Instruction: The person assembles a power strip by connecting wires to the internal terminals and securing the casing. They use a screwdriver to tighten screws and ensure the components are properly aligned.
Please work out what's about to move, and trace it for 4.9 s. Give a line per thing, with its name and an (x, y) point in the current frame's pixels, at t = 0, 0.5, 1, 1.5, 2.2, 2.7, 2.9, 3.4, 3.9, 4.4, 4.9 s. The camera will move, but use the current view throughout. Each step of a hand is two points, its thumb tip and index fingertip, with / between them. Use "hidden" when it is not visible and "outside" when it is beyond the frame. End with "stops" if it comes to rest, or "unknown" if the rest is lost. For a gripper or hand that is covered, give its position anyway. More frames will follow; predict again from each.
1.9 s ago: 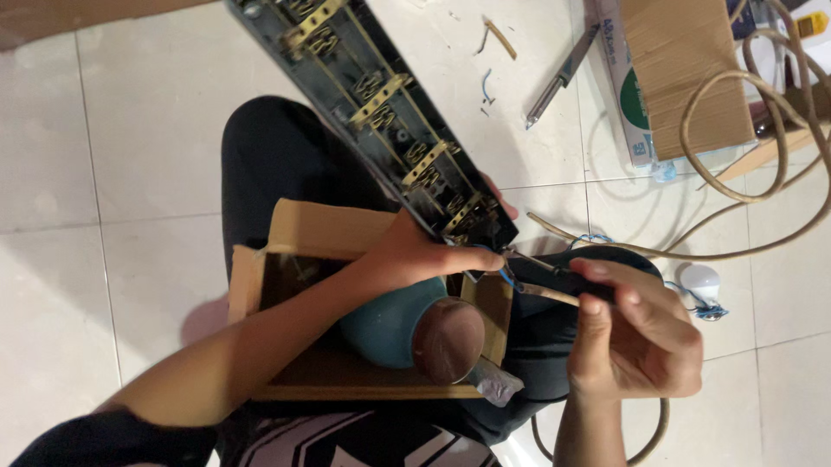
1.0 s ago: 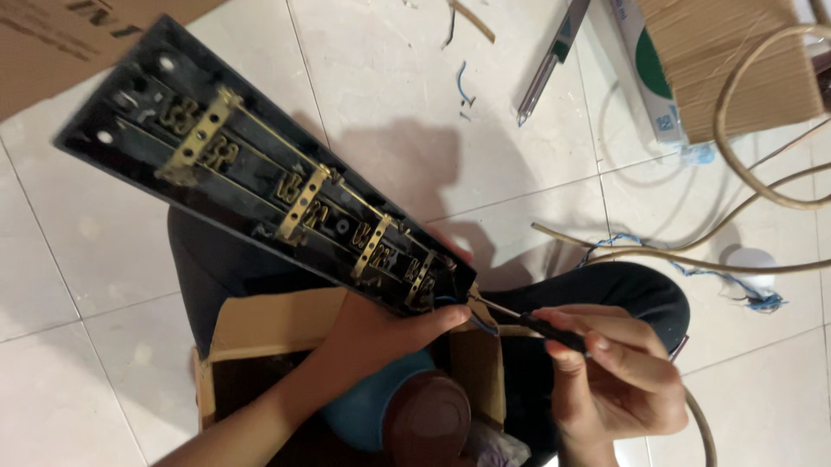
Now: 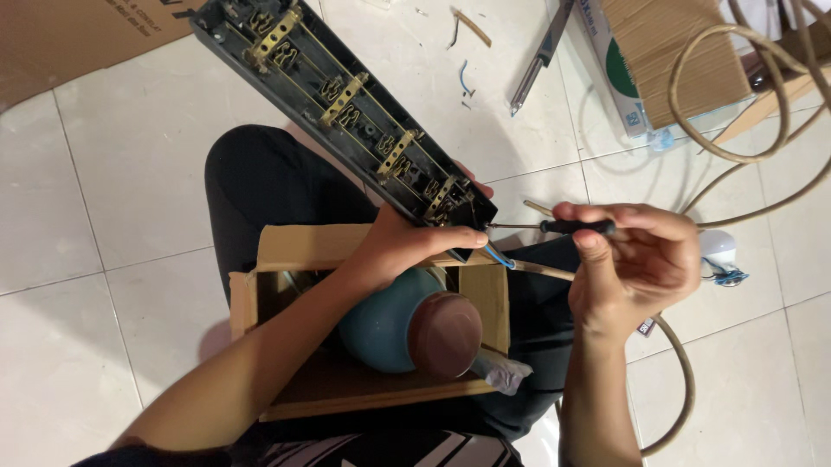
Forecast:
black power strip base: (348, 114) (349, 111) (349, 110) (349, 111) (349, 113) (351, 120) (345, 127) (359, 126) (354, 134) (356, 124) (356, 123)
black-handled screwdriver: (556, 227) (553, 231) (554, 232) (555, 225) (537, 146) (530, 115) (499, 144) (487, 104) (575, 133) (562, 260) (561, 262)
beige power cord: (545, 270) (546, 275) (546, 275) (545, 275) (626, 308) (562, 263) (553, 252) (540, 245) (554, 265) (641, 305) (645, 319)
short silver screw: hidden hidden hidden hidden hidden hidden hidden hidden hidden (510, 230) (500, 243)
left hand: (480, 241)/(473, 184) (481, 244)/(476, 193) (480, 243)/(480, 196) (480, 243)/(478, 193) (479, 247)/(484, 202) (480, 240)/(473, 184) (477, 237)/(474, 188) (485, 231)/(481, 186) (479, 246)/(468, 191) (493, 250)/(485, 186) (492, 257)/(495, 207)
right hand: (584, 222)/(622, 218) (574, 227)/(610, 221) (573, 231)/(605, 227) (584, 218)/(617, 216) (484, 224)/(498, 228) (504, 126)/(505, 122) (485, 158)/(484, 156) (483, 111)/(477, 107) (544, 146)/(548, 130) (515, 241)/(519, 238) (517, 248)/(511, 240)

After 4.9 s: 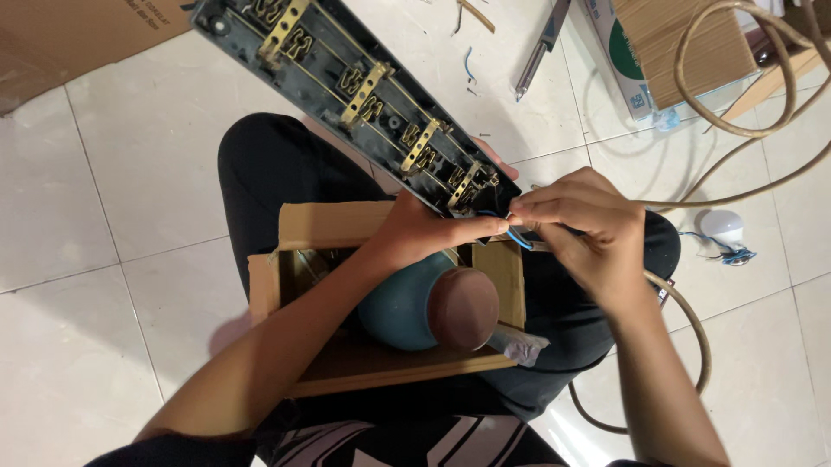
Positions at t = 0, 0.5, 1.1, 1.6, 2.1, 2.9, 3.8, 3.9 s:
black power strip base: (364, 99) (360, 100) (362, 106) (364, 111) (369, 109) (376, 111) stops
black-handled screwdriver: (571, 231) (566, 226) (559, 222) (553, 218) (551, 223) (567, 231) (555, 221) (560, 224)
beige power cord: (657, 280) (543, 250) (560, 257) (547, 255) (553, 260) (552, 267) stops
left hand: (503, 229)/(504, 180) (498, 232)/(499, 174) (498, 232)/(496, 175) (502, 233)/(505, 188) (494, 235)/(498, 190) (488, 237)/(487, 181) stops
right hand: (526, 220)/(521, 211) (514, 217)/(511, 203) (732, 200)/(702, 200) (663, 192)/(647, 175) (622, 220)/(600, 214) (562, 227)/(589, 228) (585, 240)/(575, 221) (588, 239)/(579, 220)

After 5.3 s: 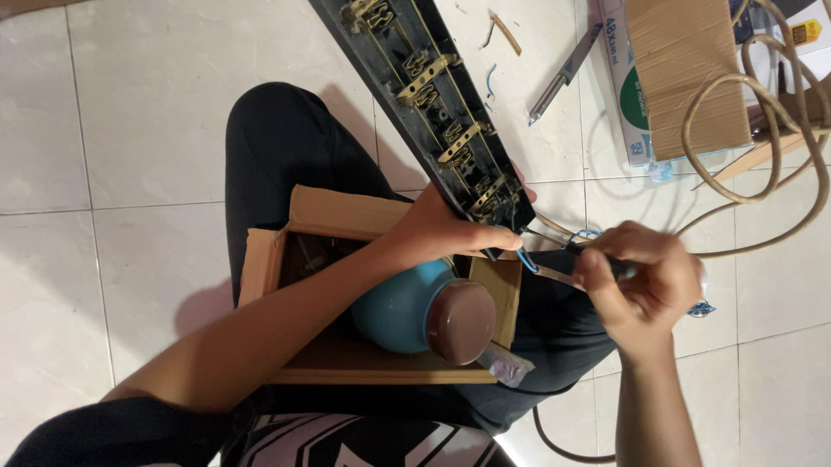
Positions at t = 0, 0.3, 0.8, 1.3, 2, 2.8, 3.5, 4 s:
right hand: (592, 243)/(612, 252) (621, 267)/(597, 253) (625, 214)/(616, 240) (605, 243)/(601, 224) (596, 244)/(644, 248) (622, 243)/(621, 215) (614, 263)/(608, 238) (593, 254)/(633, 250)

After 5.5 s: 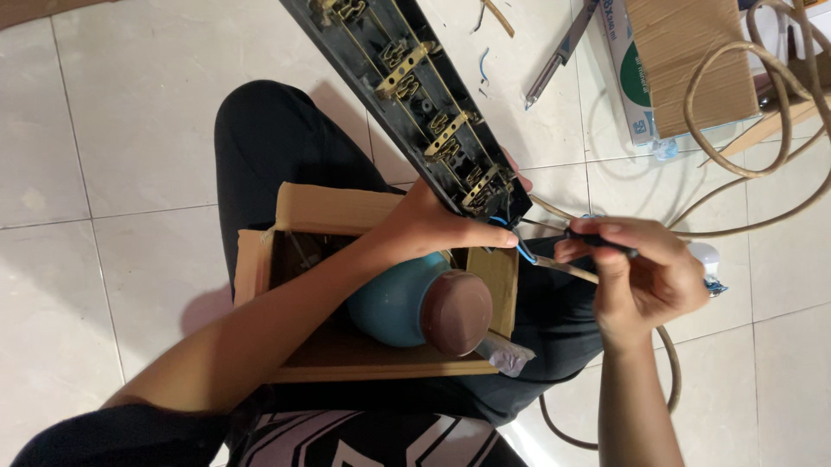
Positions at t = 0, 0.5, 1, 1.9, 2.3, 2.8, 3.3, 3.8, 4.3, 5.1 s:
black power strip base: (413, 96) (416, 96) (418, 95) (407, 77) (419, 80) (415, 88) (426, 84) (426, 76) (430, 85) (433, 87)
black-handled screwdriver: (582, 236) (582, 240) (590, 240) (576, 238) hidden hidden hidden (591, 139) (575, 209) (569, 210)
beige power cord: (569, 270) (571, 272) (569, 271) (671, 305) (594, 271) (593, 263) (581, 253) (585, 277) (579, 286) (577, 288)
long thin screw: hidden hidden hidden (496, 136) (496, 136) (496, 136) (498, 148) (502, 166) (507, 200) hidden
left hand: (514, 245)/(522, 187) (511, 245)/(519, 192) (510, 246)/(514, 181) (515, 241)/(517, 173) (521, 241)/(521, 175) (521, 240)/(518, 171) (523, 238)/(522, 171) (518, 247)/(523, 174) (522, 254)/(526, 202) (518, 254)/(516, 213)
right hand: (604, 241)/(615, 226) (618, 261)/(624, 222) (614, 240)/(638, 227) (567, 232)/(598, 235) (705, 177)/(708, 209) (502, 116)/(504, 116) (486, 145)/(484, 144) (568, 146)/(571, 137) (514, 211)/(516, 189) (512, 209)/(512, 189)

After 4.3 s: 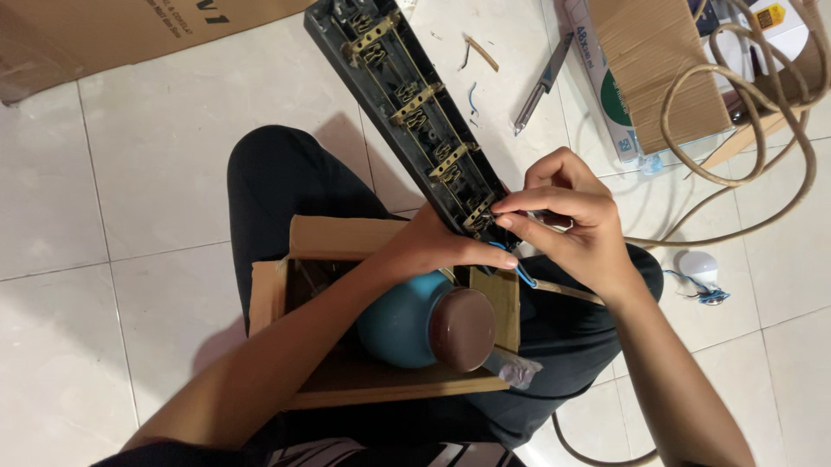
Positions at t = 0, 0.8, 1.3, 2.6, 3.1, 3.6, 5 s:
black power strip base: (415, 122) (418, 123) (418, 122) (412, 148) (411, 152) (428, 120) (461, 131)
white four-socket cover: outside outside outside outside outside (535, 44) (646, 202)
beige power cord: (569, 292) (567, 294) (565, 290) (582, 252) (591, 258) (600, 265) (644, 324)
left hand: (512, 265)/(513, 217) (509, 266)/(505, 229) (507, 262)/(500, 227) (514, 240)/(503, 193) (505, 230)/(492, 193) (525, 244)/(533, 185) (535, 265)/(534, 221)
right hand: (502, 227)/(500, 206) (500, 225)/(497, 207) (499, 223)/(494, 201) (474, 139)/(474, 142) (407, 79)/(413, 59) (565, 43)/(579, 34) (753, 44)/(723, 86)

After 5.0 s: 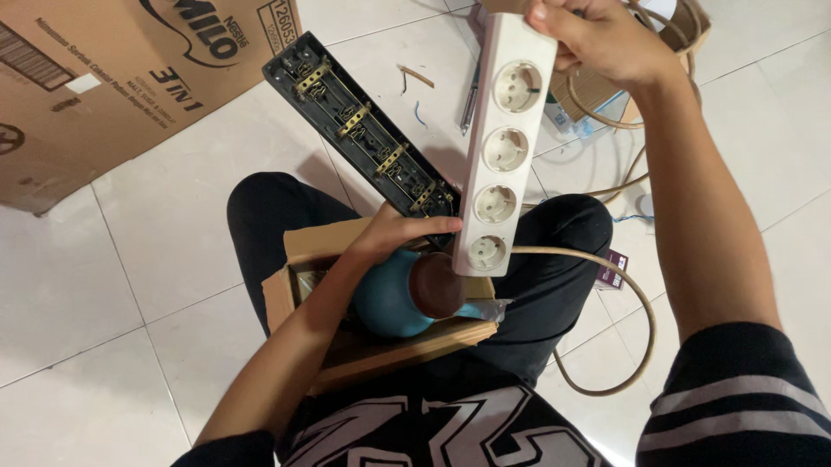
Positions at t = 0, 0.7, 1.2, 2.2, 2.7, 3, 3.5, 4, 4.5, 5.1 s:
black power strip base: (364, 134) (354, 135) (341, 141) (343, 141) (339, 132) (341, 128) (340, 141) (343, 150) (350, 137) (368, 166)
black-handled screwdriver: hidden hidden hidden (462, 163) (451, 156) (442, 155) (425, 154) (434, 165) (465, 173) (469, 186)
white four-socket cover: (504, 145) (463, 142) (395, 137) (229, 121) (195, 117) (183, 120) (140, 125) (221, 119) (260, 44) (395, 86)
beige power cord: (558, 252) (554, 248) (553, 245) (559, 387) (560, 392) (503, 244) (496, 247) (502, 248) (504, 250) (587, 254)
left hand: (454, 225)/(450, 193) (448, 228)/(445, 194) (443, 212)/(444, 189) (421, 208)/(439, 187) (406, 193)/(431, 177) (384, 185)/(433, 170) (382, 182)/(433, 165) (401, 179)/(433, 172) (397, 153)/(401, 136) (320, 81)/(324, 67)
right hand: (533, 11)/(538, 46) (445, 23)/(447, 42) (397, 44)/(385, 61) (418, 218)/(424, 131) (410, 212)/(414, 126) (399, 208)/(403, 120) (387, 208)/(390, 126) (396, 220)/(389, 127) (425, 199)/(423, 124) (442, 196)/(431, 187)

